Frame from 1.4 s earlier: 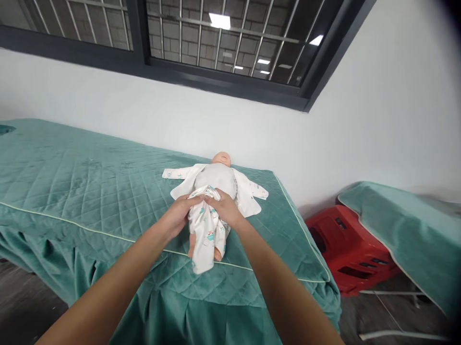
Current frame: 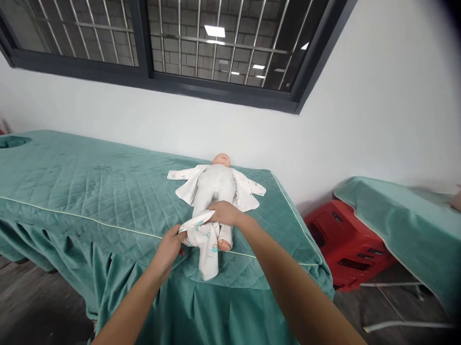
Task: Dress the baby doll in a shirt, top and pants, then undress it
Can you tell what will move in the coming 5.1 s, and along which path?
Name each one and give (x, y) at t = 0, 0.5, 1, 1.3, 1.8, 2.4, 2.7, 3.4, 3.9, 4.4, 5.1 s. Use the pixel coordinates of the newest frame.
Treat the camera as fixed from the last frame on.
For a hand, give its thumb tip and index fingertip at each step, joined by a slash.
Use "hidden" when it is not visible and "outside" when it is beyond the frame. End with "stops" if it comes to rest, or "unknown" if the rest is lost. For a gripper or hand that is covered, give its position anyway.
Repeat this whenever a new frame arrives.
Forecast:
white printed baby pants: (205, 238) (202, 232) (199, 224) (205, 215) (204, 210) (211, 214) (211, 215) (212, 213) (213, 207) (212, 207) (212, 212)
left hand: (190, 232)/(191, 233) (191, 209)/(192, 209) (197, 198)/(197, 194) (197, 189)/(199, 186) (197, 185)/(198, 181) (195, 190)/(196, 189) (193, 191)/(196, 189) (192, 187)/(196, 185) (218, 180)/(212, 182) (205, 170)/(202, 174) (200, 182)/(197, 180)
right hand: (204, 223)/(210, 221) (205, 212)/(206, 214) (206, 211)/(206, 208) (210, 201)/(211, 202) (212, 197)/(212, 194) (228, 195)/(231, 199) (231, 200)/(232, 203) (233, 183)/(234, 189) (234, 178)/(235, 183) (236, 178)/(239, 183) (235, 192)/(236, 188)

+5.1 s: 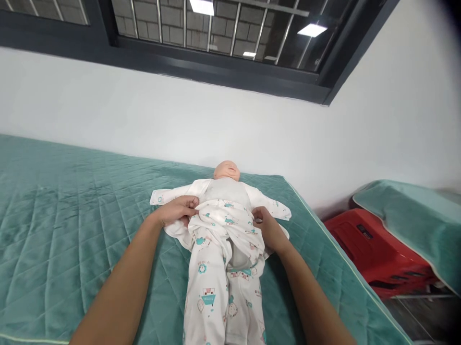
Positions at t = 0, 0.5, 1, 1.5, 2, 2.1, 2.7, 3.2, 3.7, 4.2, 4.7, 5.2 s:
white printed baby pants: (223, 266) (225, 261) (226, 255) (231, 254) (229, 254) (228, 254) (225, 256) (226, 256) (226, 254) (226, 249) (226, 246) (224, 243)
left hand: (200, 215)/(194, 210) (201, 218)/(205, 213) (206, 214)/(209, 212) (205, 220)/(216, 211) (205, 211)/(207, 215) (204, 212)/(205, 215) (202, 196)/(202, 195) (217, 209)/(212, 205) (218, 210)/(206, 208) (216, 192)/(207, 197) (213, 185)/(213, 189) (215, 179)/(212, 182)
right hand: (252, 224)/(253, 216) (257, 223)/(255, 217) (250, 219)/(243, 212) (247, 213)/(240, 210) (249, 210)/(243, 211) (250, 210)/(242, 210) (254, 202)/(251, 200) (240, 215)/(246, 210) (237, 198)/(244, 206) (242, 187)/(247, 196) (240, 190)/(243, 198) (244, 185)/(245, 192)

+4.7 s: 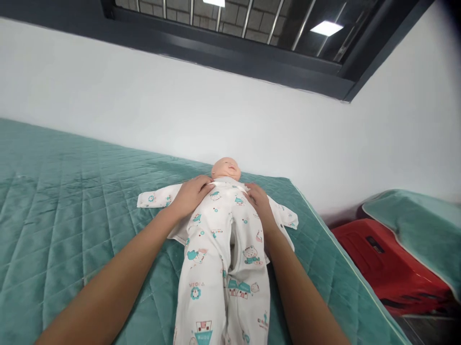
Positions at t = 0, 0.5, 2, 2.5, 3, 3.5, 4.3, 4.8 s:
white printed baby pants: (223, 255) (221, 250) (221, 259) (226, 251) (226, 261) (223, 265) (224, 263) (226, 274)
baby doll: (225, 217) (225, 217) (225, 232) (227, 226) (226, 231) (226, 235) stops
left hand: (213, 184)/(212, 188) (215, 177)/(211, 180) (202, 276)/(212, 252) (206, 250)/(209, 244) (171, 274)/(189, 273) (169, 275)/(185, 274) (168, 268)/(171, 270) outside
right hand: (243, 191)/(245, 200) (247, 186)/(248, 193) (251, 284)/(236, 270) unknown

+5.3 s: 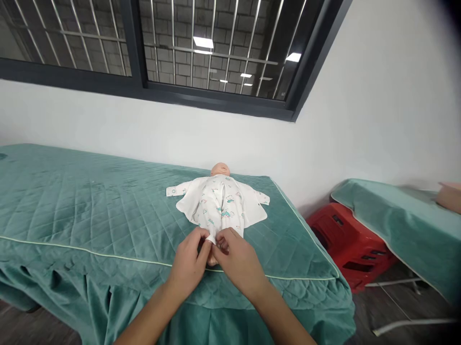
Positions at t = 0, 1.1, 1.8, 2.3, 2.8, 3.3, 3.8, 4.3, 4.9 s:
white printed baby pants: (220, 209) (222, 213) (223, 212) (222, 214) stops
left hand: (209, 239)/(212, 240) (220, 262)/(224, 255) (223, 247)/(229, 245) (219, 252)/(227, 249) (220, 257)/(229, 254) (213, 268)/(216, 258) (210, 271)/(218, 269) (212, 258)/(215, 256) (211, 266)/(217, 265)
right hand: (217, 245)/(218, 245) (242, 260)/(235, 255) (241, 256)/(240, 261) (239, 266)/(239, 272) (239, 272)/(238, 280) (238, 273)/(235, 273) (244, 270)/(238, 257) (233, 262)/(228, 249) (241, 265)/(237, 273)

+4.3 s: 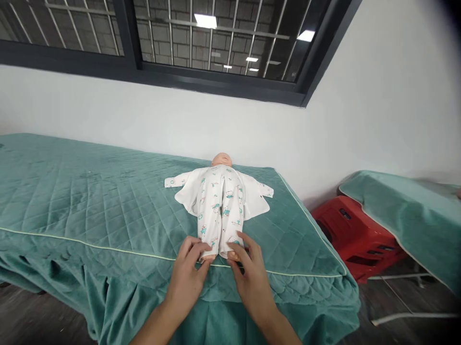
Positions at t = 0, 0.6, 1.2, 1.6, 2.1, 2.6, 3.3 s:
left hand: (210, 253)/(213, 251) (209, 261)/(216, 260) (197, 239)/(202, 235) (199, 221)/(207, 213) (195, 195)/(201, 189) (212, 171)/(215, 180) (212, 176)/(215, 181)
right hand: (232, 257)/(227, 244) (241, 260)/(237, 269) (243, 258)/(239, 258) (245, 224)/(238, 220) (254, 213)/(247, 206) (241, 175)/(238, 182) (241, 180)/(241, 193)

